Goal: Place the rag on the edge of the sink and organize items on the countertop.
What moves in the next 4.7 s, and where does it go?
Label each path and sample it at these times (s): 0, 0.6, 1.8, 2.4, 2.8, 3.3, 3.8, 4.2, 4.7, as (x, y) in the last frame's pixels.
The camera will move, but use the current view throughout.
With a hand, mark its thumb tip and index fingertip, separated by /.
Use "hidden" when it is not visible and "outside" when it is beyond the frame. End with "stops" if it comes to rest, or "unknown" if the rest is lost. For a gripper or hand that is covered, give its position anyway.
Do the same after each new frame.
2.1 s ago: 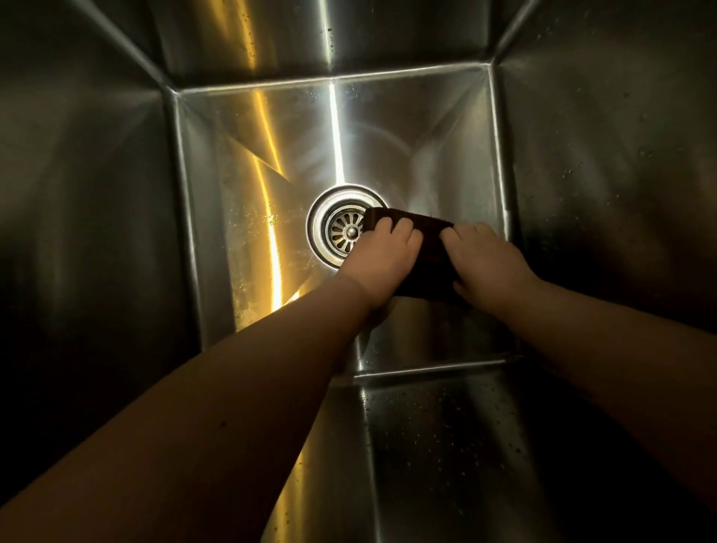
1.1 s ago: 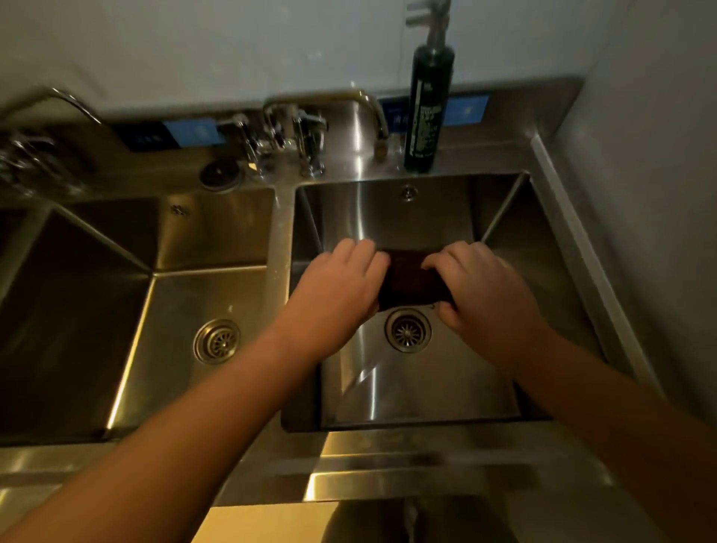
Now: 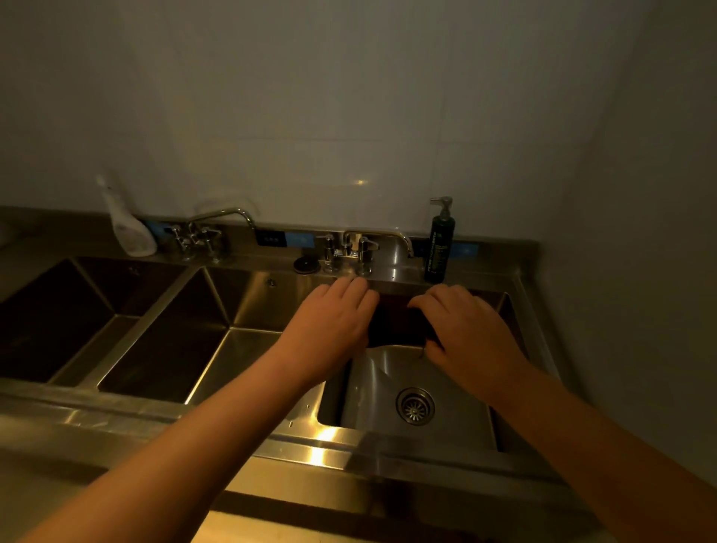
dark folded rag: (395, 321) (320, 343) outside outside outside outside outside outside outside
left hand: (363, 345)/(366, 307) (292, 350)/(295, 304) outside outside outside outside outside outside outside
right hand: (424, 338)/(410, 305) (353, 376)/(335, 330) outside outside outside outside outside outside outside

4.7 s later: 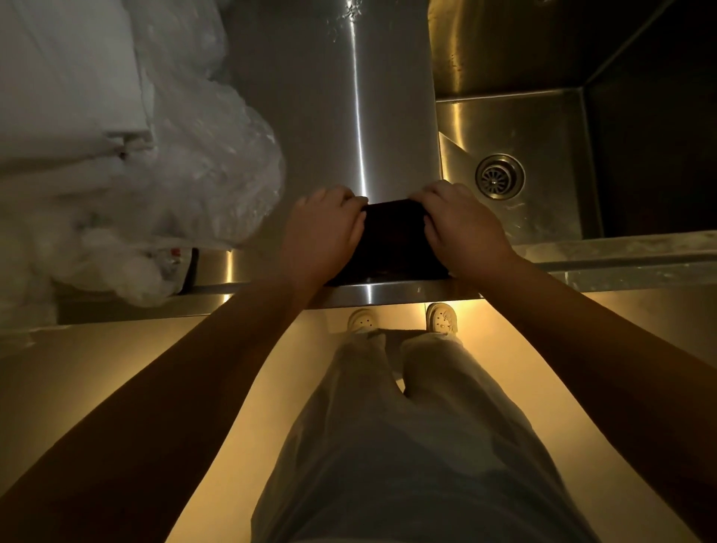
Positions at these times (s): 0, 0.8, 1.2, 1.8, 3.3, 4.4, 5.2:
dark folded rag: (393, 240) (379, 206) (372, 202) (370, 199) (372, 202) (563, 220) hidden
left hand: (361, 208)/(362, 195) (339, 169)/(343, 152) (379, 239)/(368, 195) (362, 251)/(364, 210) (377, 213)/(369, 165) outside outside
right hand: (426, 216)/(412, 193) (413, 166)/(410, 152) (389, 231)/(395, 185) (402, 251)/(399, 203) (385, 222)/(387, 174) outside outside

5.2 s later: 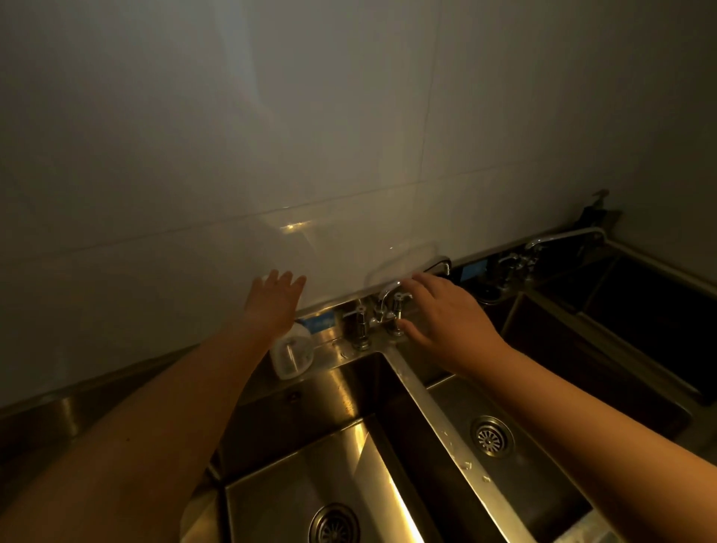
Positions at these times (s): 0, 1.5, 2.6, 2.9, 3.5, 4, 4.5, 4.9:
white spray bottle: (288, 339) (646, 338) (689, 235) (681, 230) (660, 228) (650, 234) (666, 239) (707, 292)
dark green pump bottle: (590, 222) (590, 222) (590, 222) (590, 222) (590, 222) (605, 227) (649, 220) (664, 257)
left hand: (286, 309)/(301, 270) (613, 251)/(614, 239) (679, 196)/(674, 192) (667, 185)/(657, 184) (643, 198)/(634, 194) (635, 204)/(625, 200) (646, 204)/(635, 197) (685, 243)/(667, 232)
right hand: (395, 319)/(400, 271) outside outside (671, 207)/(663, 191) (606, 205)/(595, 189) (612, 199)/(606, 195) (649, 185)/(640, 180) (673, 211)/(660, 205)

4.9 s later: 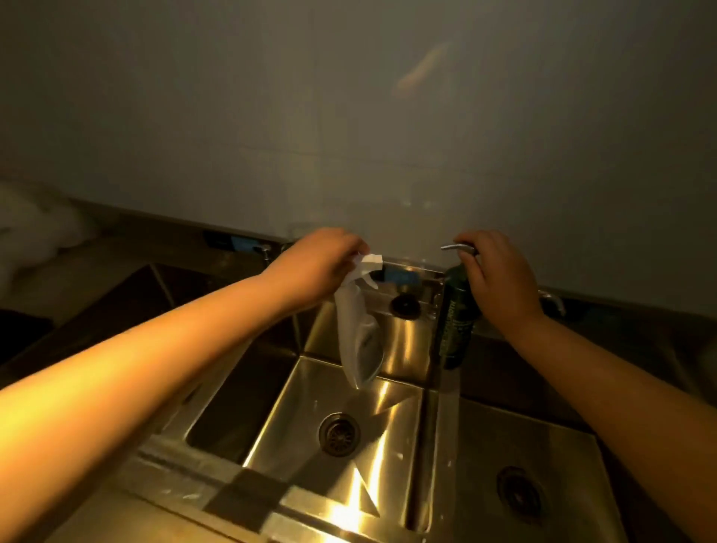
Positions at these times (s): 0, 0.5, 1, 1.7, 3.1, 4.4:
white spray bottle: (358, 327) outside outside outside (29, 218) (67, 225)
dark green pump bottle: (456, 313) (131, 357) outside (38, 227) (60, 225) (90, 229)
left hand: (359, 261)/(370, 249) outside outside outside (29, 188)/(47, 187) (64, 241)/(62, 219)
right hand: (462, 253)/(455, 241) (119, 290)/(112, 275) outside (25, 194)/(23, 189) (71, 205)/(62, 200) (76, 232)/(101, 219)

